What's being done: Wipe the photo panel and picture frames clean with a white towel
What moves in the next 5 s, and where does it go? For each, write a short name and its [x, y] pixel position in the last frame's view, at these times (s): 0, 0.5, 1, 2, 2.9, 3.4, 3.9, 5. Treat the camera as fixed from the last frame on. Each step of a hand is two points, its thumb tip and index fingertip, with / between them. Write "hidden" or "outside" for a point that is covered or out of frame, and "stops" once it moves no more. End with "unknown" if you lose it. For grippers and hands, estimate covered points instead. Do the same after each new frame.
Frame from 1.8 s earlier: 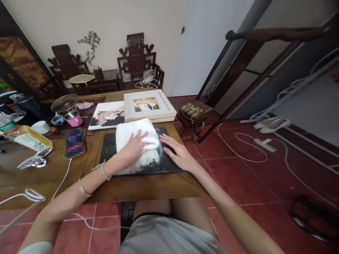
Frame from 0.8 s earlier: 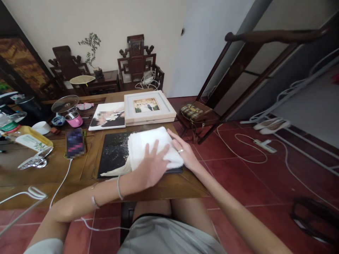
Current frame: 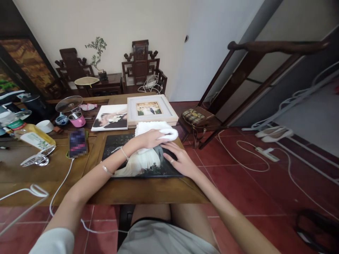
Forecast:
white towel: [156, 133] [115, 142] [106, 147] [110, 140] [117, 140] [130, 158] [140, 171] [145, 163]
left hand: [170, 138]/[172, 138] [123, 156]/[127, 154] [114, 163]/[118, 160] [118, 153]/[118, 154] [128, 153]/[132, 152] [137, 174]/[145, 177] [147, 188]/[148, 188] [156, 179]/[155, 178]

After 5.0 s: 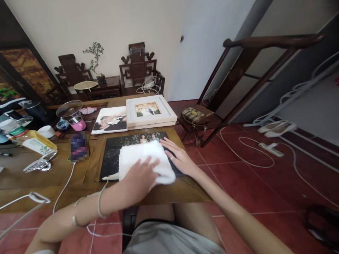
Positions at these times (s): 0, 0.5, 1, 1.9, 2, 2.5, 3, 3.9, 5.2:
white towel: [145, 164] [154, 161] [137, 150] [109, 139] [108, 138] [109, 180] [113, 139] [125, 137] [147, 171]
left hand: [157, 180]/[157, 179] [166, 178]/[167, 176] [143, 159]/[148, 161] [115, 149]/[119, 149] [115, 148]/[118, 147] [108, 195]/[115, 201] [119, 151]/[120, 153] [132, 150]/[137, 150] [161, 190]/[157, 189]
right hand: [164, 151]/[157, 143] [172, 145]/[163, 137] [163, 152]/[157, 144] [163, 153]/[157, 145] [163, 153]/[157, 145] [162, 153]/[157, 145] [162, 153]/[157, 145] [162, 153]/[157, 145] [165, 151]/[158, 141]

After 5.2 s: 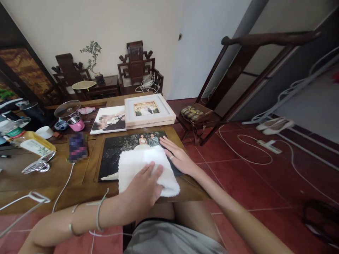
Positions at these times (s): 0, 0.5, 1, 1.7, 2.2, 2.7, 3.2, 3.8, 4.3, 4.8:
white towel: [147, 171] [152, 154] [138, 163] [140, 136] [114, 154] [130, 150] [141, 153] [109, 140] [107, 177] [108, 144]
left hand: [161, 189]/[157, 188] [162, 170]/[163, 170] [148, 177]/[150, 179] [150, 146]/[152, 145] [118, 169]/[120, 173] [136, 163]/[141, 163] [150, 172]/[151, 172] [118, 153]/[118, 153] [107, 199]/[111, 203] [118, 157]/[120, 156]
right hand: [164, 150]/[157, 141] [170, 144]/[162, 136] [162, 152]/[157, 142] stops

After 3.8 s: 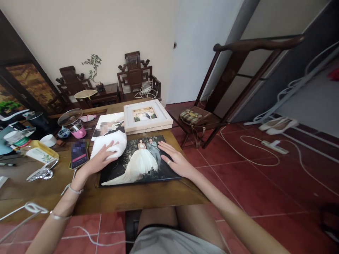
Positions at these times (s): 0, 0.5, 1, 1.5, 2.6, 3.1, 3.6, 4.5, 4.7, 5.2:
white towel: [109, 146] [107, 182] [108, 150] [111, 178] [113, 148] [126, 181] [127, 156] [143, 169] [147, 183] [145, 155]
left hand: [118, 158]/[118, 159] [107, 204]/[111, 208] [118, 162]/[120, 161] [115, 197]/[121, 198] [122, 160]/[123, 162] [131, 203]/[138, 209] [137, 169]/[142, 168] [153, 188]/[154, 189] [157, 209]/[157, 207] [153, 169]/[159, 169]
right hand: [161, 155]/[155, 146] [161, 157]/[154, 147] [160, 156]/[155, 146] [161, 156]/[155, 147] [161, 156]/[155, 147] [161, 156]/[155, 146] [161, 156]/[155, 146] [161, 157]/[155, 147] [161, 156]/[155, 147] [165, 150]/[159, 142]

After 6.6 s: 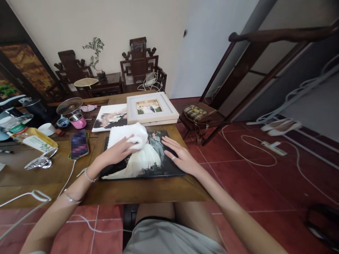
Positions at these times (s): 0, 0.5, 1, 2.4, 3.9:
white towel: [128, 138] [108, 166] [110, 142] [132, 152] [139, 151]
left hand: [137, 150]/[139, 150] [111, 185]/[115, 188] [118, 152]/[118, 154] [139, 166]/[144, 168] [147, 167]/[151, 168]

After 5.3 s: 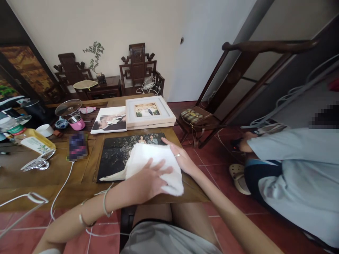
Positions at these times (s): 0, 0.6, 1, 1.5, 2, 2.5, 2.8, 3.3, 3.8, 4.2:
white towel: [154, 169] [142, 143] [141, 138] [106, 142] [115, 186] [108, 149] [110, 189] [122, 141] [140, 174] [133, 142]
left hand: [166, 190]/[165, 191] [155, 150]/[156, 152] [156, 143]/[158, 144] [117, 152]/[118, 150] [119, 207]/[123, 211] [115, 164]/[117, 164] [112, 211]/[116, 219] [133, 153]/[136, 153] [147, 197]/[149, 197] [145, 155]/[148, 156]
right hand: [170, 145]/[161, 139] [161, 154]/[156, 143] stops

